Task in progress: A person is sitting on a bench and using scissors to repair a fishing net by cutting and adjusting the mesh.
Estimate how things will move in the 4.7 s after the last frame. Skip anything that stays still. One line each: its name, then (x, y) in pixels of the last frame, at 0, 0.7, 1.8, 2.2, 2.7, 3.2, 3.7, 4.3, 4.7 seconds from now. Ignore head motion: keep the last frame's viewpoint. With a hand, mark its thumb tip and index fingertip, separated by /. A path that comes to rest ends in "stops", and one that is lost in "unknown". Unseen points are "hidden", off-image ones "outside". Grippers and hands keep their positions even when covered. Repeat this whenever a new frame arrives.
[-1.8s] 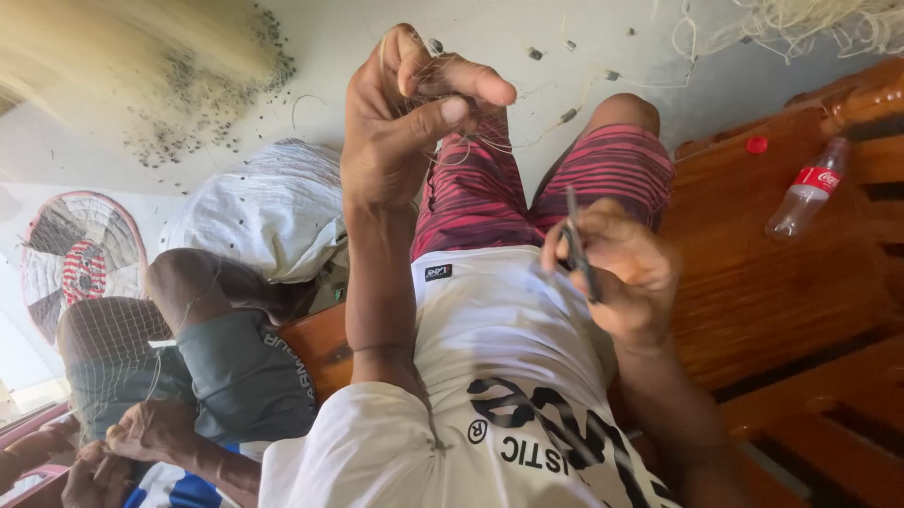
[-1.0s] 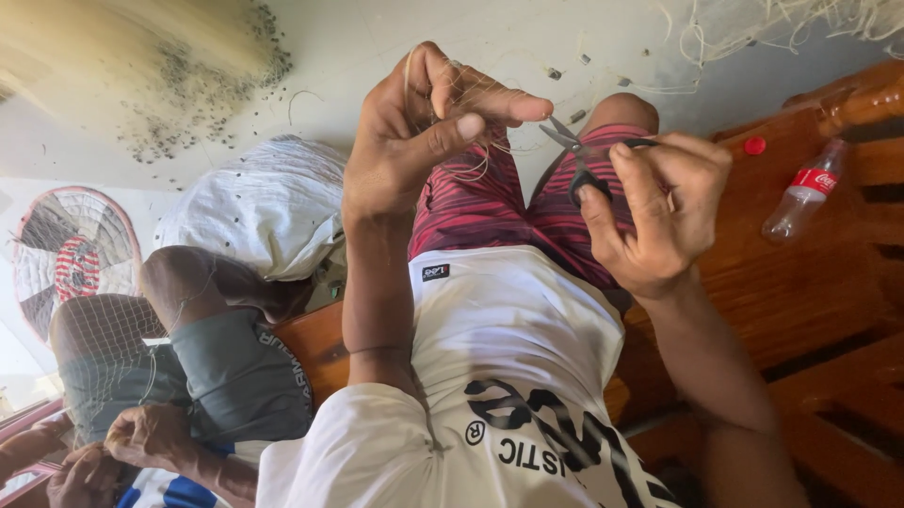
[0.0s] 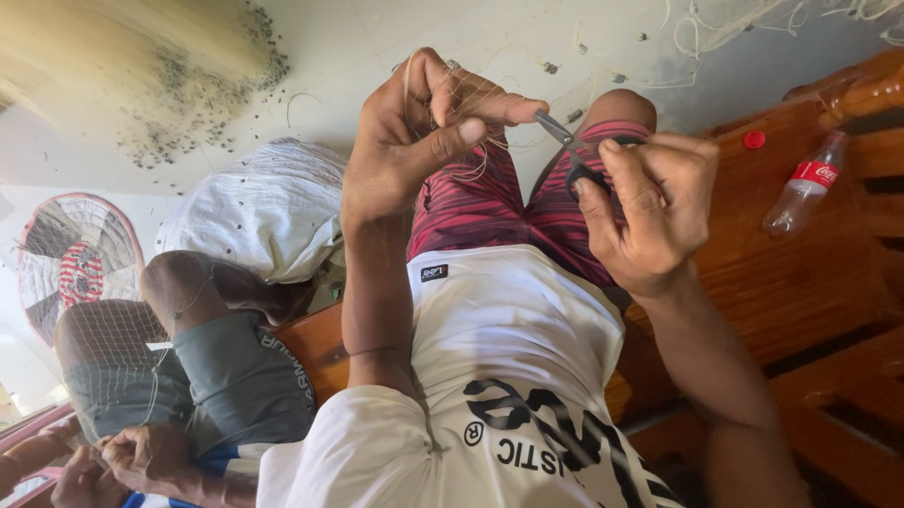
small black-handled scissors: (581, 150) (596, 160) (712, 253) stops
pale nylon fishing net with small weights: (469, 104) (469, 107) (414, 85) (441, 70) (458, 45) (524, 68) (505, 66) (496, 63) (493, 70)
left hand: (488, 123)/(440, 120) (475, 125)/(427, 122) (427, 114)/(384, 83) (450, 103)/(413, 81) (448, 62)/(414, 63) (507, 63)/(481, 57) (483, 50)/(461, 54) (486, 53)/(460, 55) (503, 67)/(453, 67)
right hand: (588, 176)/(610, 143) (598, 200)/(630, 150) (711, 257)/(719, 255) (657, 191)/(663, 179) (648, 63)/(660, 29) (672, 138)/(690, 98) (662, 100)/(679, 90) (668, 91)/(680, 75) (668, 90)/(678, 72)

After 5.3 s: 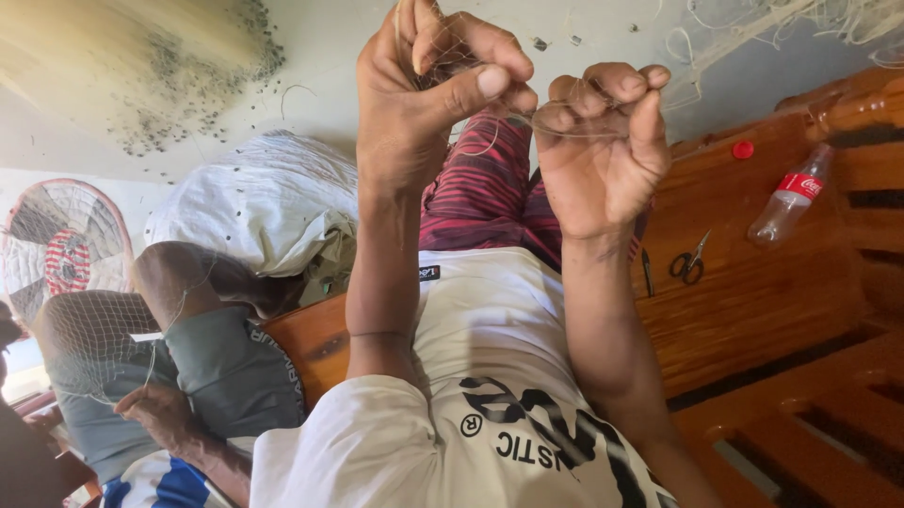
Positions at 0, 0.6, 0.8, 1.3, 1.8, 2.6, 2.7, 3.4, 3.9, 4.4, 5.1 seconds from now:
pale nylon fishing net with small weights: (469, 71) (479, 84) (481, 86) (488, 90) (484, 87) (475, 94) (476, 94) (464, 88) (437, 77) (426, 76) (414, 61)
left hand: (508, 75)/(426, 65) (495, 61)/(414, 62) (491, 66)/(418, 67) (482, 52)/(417, 64) (476, 48)/(417, 63) (478, 55)/(409, 69) (476, 57)/(412, 70) (464, 55)/(410, 81) (450, 52)/(400, 78) (448, 39)/(413, 71) (472, 91)/(457, 42)
right hand: (650, 100)/(660, 86) (564, 120)/(556, 48) (536, 104)/(538, 55) (570, 79)/(578, 73) (571, 80)/(578, 69) (571, 81)/(579, 68) (571, 81)/(579, 68) (570, 94)/(571, 77) (608, 219)/(586, 187) (675, 258)/(701, 262) (680, 257)/(690, 270)

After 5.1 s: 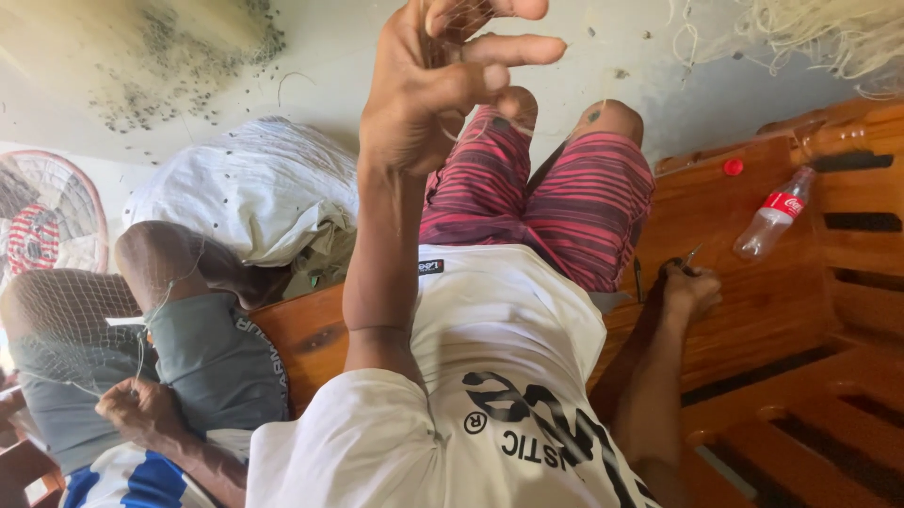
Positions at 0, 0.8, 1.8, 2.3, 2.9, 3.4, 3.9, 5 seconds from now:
small black-handled scissors: (684, 262) (623, 194) (657, 145) (657, 152) (654, 149) (658, 149) (657, 152) (602, 238)
pale nylon fishing net with small weights: (459, 40) (469, 55) (472, 63) (498, 84) (507, 86) (513, 86) (515, 86) (476, 71)
left hand: (513, 74)/(504, 24) (521, 80)/(480, 31) (517, 81)/(484, 32) (554, 117)/(488, 71) (561, 125)/(495, 78) (563, 121)/(497, 75) (565, 119)/(498, 74) (514, 94)/(466, 50)
right hand: (669, 266)/(677, 279) (604, 218)/(642, 168) (639, 179)/(689, 128) (644, 192)/(684, 142) (643, 186)/(673, 141) (649, 182)/(670, 143) (645, 187)/(672, 144) (618, 284)/(568, 230)

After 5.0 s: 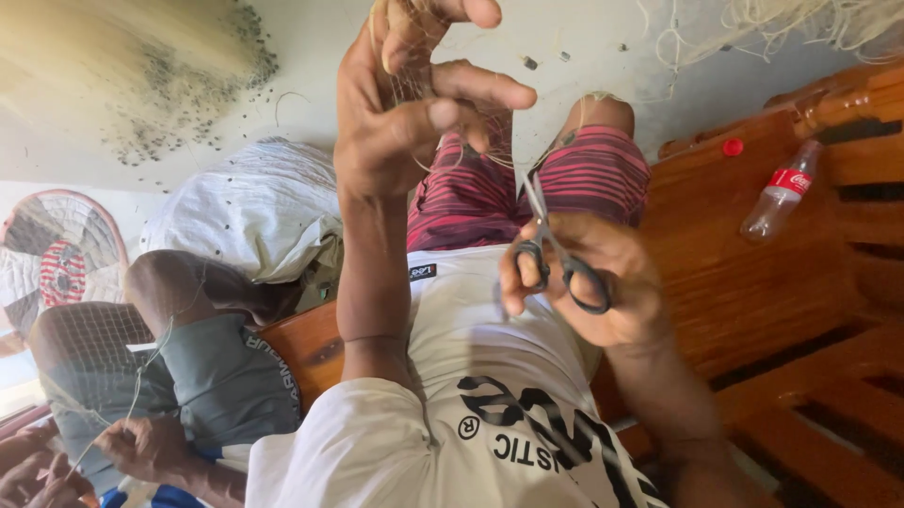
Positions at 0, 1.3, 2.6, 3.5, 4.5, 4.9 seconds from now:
small black-handled scissors: (549, 243) (522, 171) (527, 170) (684, 228) (664, 253) (656, 255)
pale nylon fishing net with small weights: (421, 85) (398, 89) (412, 93) (414, 52) outside (441, 16)
left hand: (460, 104)/(410, 65) (449, 106)/(390, 76) (468, 120)/(400, 81) (442, 46)/(397, 78) outside/(419, 9) (484, 33)/(413, 35)
right hand: (580, 286)/(530, 234) (543, 218)/(515, 161) (548, 220)/(521, 161) (724, 235)/(739, 228) (639, 259)/(645, 255) (644, 267)/(641, 266)

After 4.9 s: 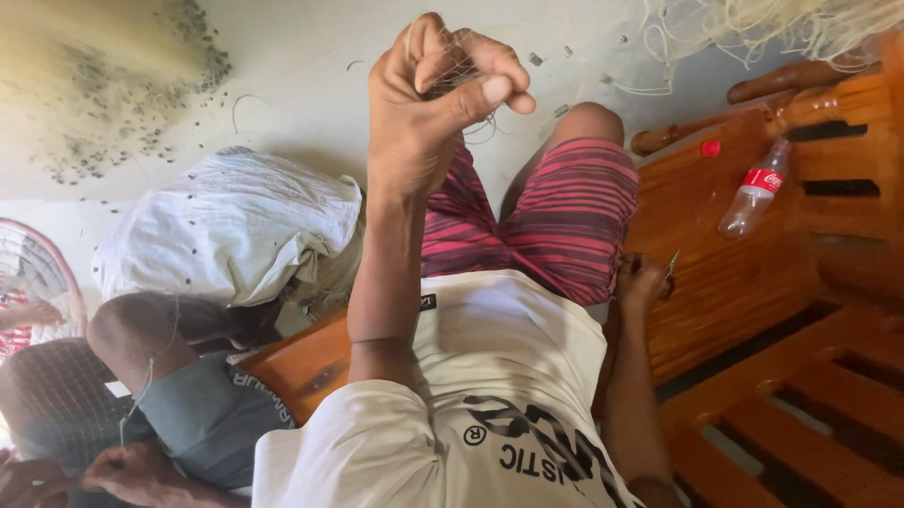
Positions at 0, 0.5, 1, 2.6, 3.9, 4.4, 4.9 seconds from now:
dark netting needle: (631, 265) (641, 267) (871, 219) (454, 94) (662, 156) (755, 205) hidden
pale nylon fishing net with small weights: (458, 68) (473, 123) (483, 136) (442, 88) (436, 80) (428, 78) (436, 65)
left hand: (507, 86)/(426, 87) (521, 140)/(438, 129) (529, 156)/(446, 139) (497, 102)/(428, 89) (491, 94)/(411, 89) (483, 86)/(406, 85) (488, 80)/(413, 77)
right hand: (629, 260)/(625, 259) (646, 262)/(648, 256) (896, 224)/(824, 214) (477, 10)/(562, 61) (710, 133)/(704, 112) (826, 191)/(809, 176) outside/(874, 109)

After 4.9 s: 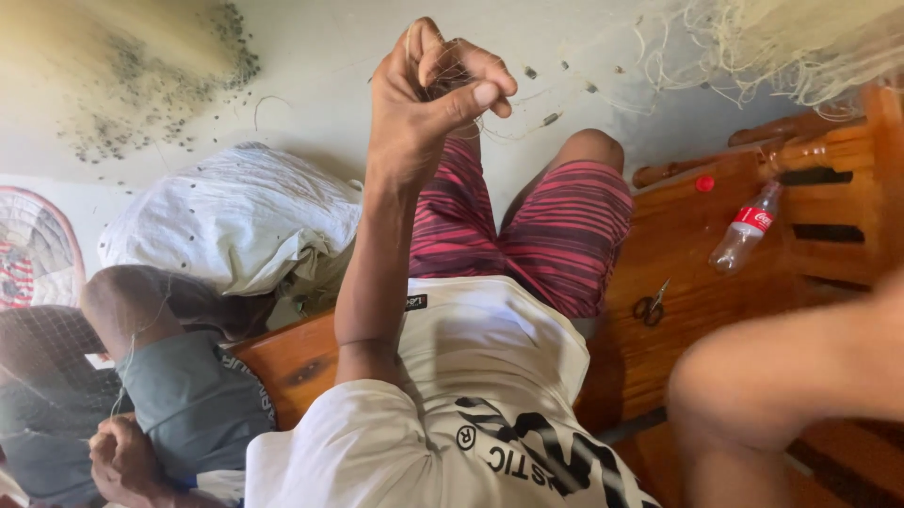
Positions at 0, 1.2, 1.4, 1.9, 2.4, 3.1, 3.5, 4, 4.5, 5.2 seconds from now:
dark netting needle: hidden (587, 111) (606, 82) (581, 153) (549, 180) (541, 190) (552, 138) (556, 149) (551, 164) (633, 243)
pale nylon fishing net with small weights: (449, 71) (493, 105) (491, 107) (463, 93) (466, 89) (466, 89) (467, 94) stops
left hand: (495, 88)/(427, 80) (533, 136)/(464, 102) (532, 136)/(460, 104) (514, 111)/(437, 90) (517, 111)/(440, 89) (519, 114)/(442, 93) (520, 118)/(440, 92) (519, 122)/(443, 97) stops
right hand: (833, 76)/(814, 120) (606, 83)/(622, 100) (629, 43)/(644, 65) (591, 128)/(600, 132) (552, 161)/(573, 157) (543, 162)/(556, 159) (530, 133)/(541, 127) (525, 132)/(532, 146) (525, 140)/(532, 154) (600, 221)/(603, 232)

